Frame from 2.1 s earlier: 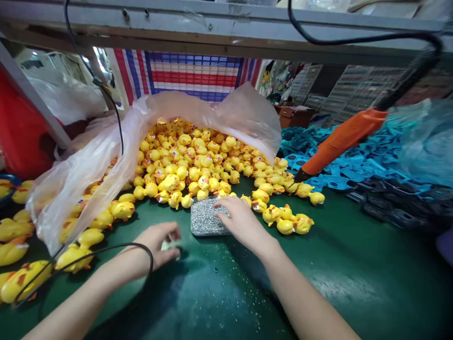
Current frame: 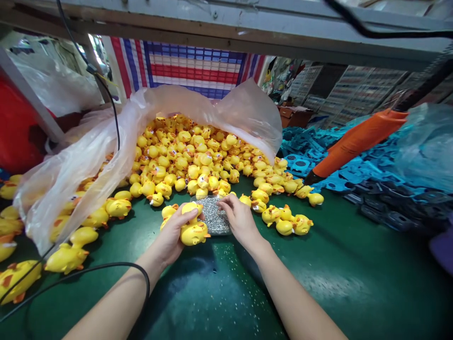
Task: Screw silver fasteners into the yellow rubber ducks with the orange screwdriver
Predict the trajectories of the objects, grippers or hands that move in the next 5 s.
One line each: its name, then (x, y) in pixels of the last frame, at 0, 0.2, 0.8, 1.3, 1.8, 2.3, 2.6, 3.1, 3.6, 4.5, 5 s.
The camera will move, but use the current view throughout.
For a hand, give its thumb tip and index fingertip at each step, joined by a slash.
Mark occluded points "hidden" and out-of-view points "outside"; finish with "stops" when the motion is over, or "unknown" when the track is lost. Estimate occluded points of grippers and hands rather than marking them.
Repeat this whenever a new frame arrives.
orange electric screwdriver: (355, 144) (355, 144) (355, 144) (355, 144) (355, 144) (336, 179) (344, 182) (332, 200) (297, 194) (332, 240) (328, 249)
yellow rubber duck: (193, 225) (192, 224) (191, 225) (192, 227) (210, 248) (216, 257) (215, 258) (216, 259) (213, 259) (209, 252) (206, 254)
left hand: (201, 209)/(199, 208) (201, 209)/(197, 207) (201, 210)/(195, 208) (203, 212)/(195, 208) (223, 244)/(216, 227) (229, 255)/(222, 234) (229, 254)/(224, 235) (230, 252)/(223, 241) (224, 253)/(222, 240) (221, 246)/(215, 233) (217, 250)/(212, 236)
right hand: (219, 202)/(217, 207) (207, 215)/(209, 219) (206, 219)/(200, 220) (194, 231)/(191, 233) (304, 183)/(304, 166) (276, 198)/(279, 176) (260, 199)/(269, 183) (237, 207)/(252, 202) (232, 204)/(245, 196) (255, 231)/(270, 210) (233, 235)/(243, 236)

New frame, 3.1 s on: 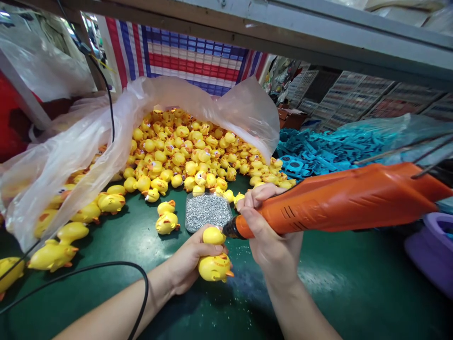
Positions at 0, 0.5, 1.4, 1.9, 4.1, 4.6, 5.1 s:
orange electric screwdriver: (336, 201) (301, 195) (334, 242) (329, 251) hidden (397, 206) (355, 155)
yellow rubber duck: (214, 257) (211, 257) (207, 250) (205, 252) (207, 265) (212, 278) hidden
left hand: (228, 250)/(221, 238) (222, 251)/(219, 238) (219, 244)/(213, 230) (216, 248)/(210, 233) (216, 262)/(214, 245) (222, 277)/(225, 250) (149, 226)/(154, 215)
right hand: (240, 206)/(256, 201) (235, 202)/(248, 195) (264, 232)/(279, 210) (238, 234)/(248, 236) unknown

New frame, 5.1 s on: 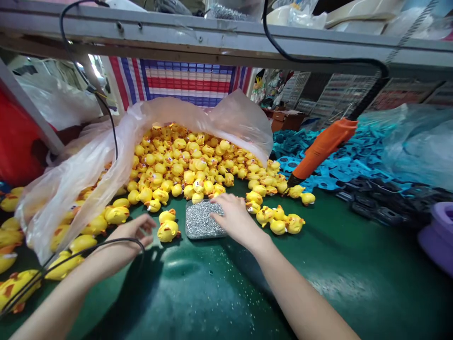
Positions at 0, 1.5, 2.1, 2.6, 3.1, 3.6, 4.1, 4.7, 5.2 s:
orange electric screwdriver: (323, 150) (323, 150) (323, 150) (323, 150) (323, 150) (313, 186) (293, 211) (288, 219) (270, 236)
yellow rubber duck: (168, 227) (198, 238) (190, 228) (190, 230) (200, 246) (207, 260) (204, 261) (201, 254) (194, 254)
left hand: (150, 234)/(155, 224) (202, 232)/(197, 218) (194, 216)/(194, 214) (198, 222)/(193, 216) (207, 239)/(207, 227) (217, 261)/(217, 233) (214, 261)/(216, 239) (209, 253)/(209, 232) (205, 253)/(207, 230)
right hand: (215, 213)/(212, 206) (199, 222)/(201, 219) (195, 226)/(207, 224) (183, 245)/(201, 239) (268, 177)/(266, 165) (277, 206)/(262, 183) (242, 224)/(241, 204) (282, 224)/(264, 192) (241, 258)/(233, 219)

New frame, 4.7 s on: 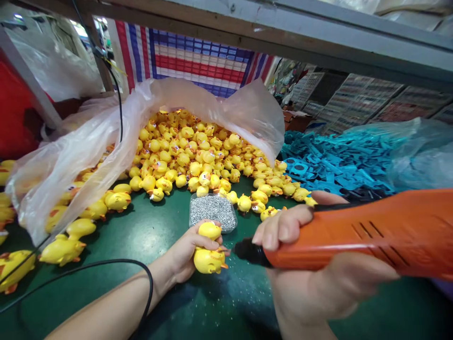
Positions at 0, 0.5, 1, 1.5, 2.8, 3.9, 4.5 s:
orange electric screwdriver: (357, 238) (338, 258) (339, 246) (353, 176) stops
yellow rubber duck: (160, 190) (160, 190) (160, 190) (160, 190) (202, 220) (203, 229) (195, 222)
left hand: (218, 251)/(218, 229) (215, 251)/(216, 227) (213, 255)/(216, 232) outside/(118, 307) (200, 204)/(199, 199) (207, 209)/(206, 210) (195, 204)/(201, 205)
right hand: (375, 251)/(309, 198) (296, 281)/(267, 225) (272, 269)/(252, 220) (309, 196)/(368, 190) (219, 202)/(218, 206) (211, 211)/(214, 218) (212, 212)/(211, 215)

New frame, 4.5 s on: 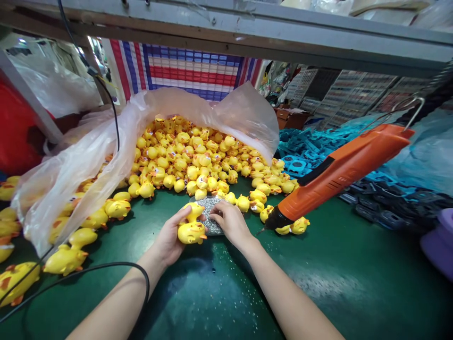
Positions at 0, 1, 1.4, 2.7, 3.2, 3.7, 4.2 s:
orange electric screwdriver: (340, 174) (340, 174) (349, 181) (338, 216) (348, 210) (338, 246) (334, 269)
yellow rubber duck: (192, 225) (201, 234) (213, 252) (213, 257) (210, 254) (207, 251) (204, 254)
left hand: (192, 207)/(199, 208) (205, 213)/(207, 217) (224, 246)/(220, 230) (225, 252)/(222, 239) (221, 249)/(217, 237) (218, 248)/(215, 234) (214, 254)/(213, 237)
right hand: (211, 214)/(210, 218) (246, 194)/(256, 193) (312, 195)/(312, 175) (250, 209)/(261, 203) (262, 202)/(276, 191) (248, 236)/(258, 218) (225, 245)/(231, 231)

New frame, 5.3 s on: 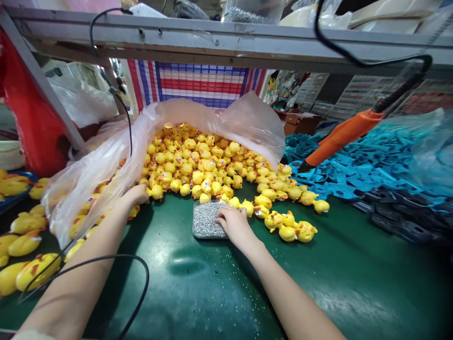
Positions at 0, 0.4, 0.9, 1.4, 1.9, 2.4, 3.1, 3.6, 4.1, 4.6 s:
orange electric screwdriver: (341, 138) (341, 138) (341, 138) (341, 138) (341, 138) (341, 138) (341, 138) (341, 138) (341, 138) (347, 184)
yellow rubber duck: (152, 192) (172, 199) (206, 236) (203, 233) (204, 234) (197, 224) (193, 222) (195, 225) (205, 240) (211, 254)
left hand: (150, 197)/(151, 187) (166, 206)/(174, 191) (198, 236)/(212, 212) (198, 235)/(209, 214) (198, 237)/(208, 214) (197, 220)/(205, 209) (201, 211)/(199, 210) (202, 213)/(201, 210) (212, 241)/(219, 217) (217, 255)/(228, 235)
right hand: (218, 218)/(217, 224) (220, 208)/(220, 210) (210, 215)/(213, 221) (210, 214)/(212, 220) (209, 217)/(213, 220) (213, 220)/(215, 221) (199, 229)/(199, 229) (202, 233)/(202, 234) (310, 192)/(305, 177) (254, 206)/(266, 182)

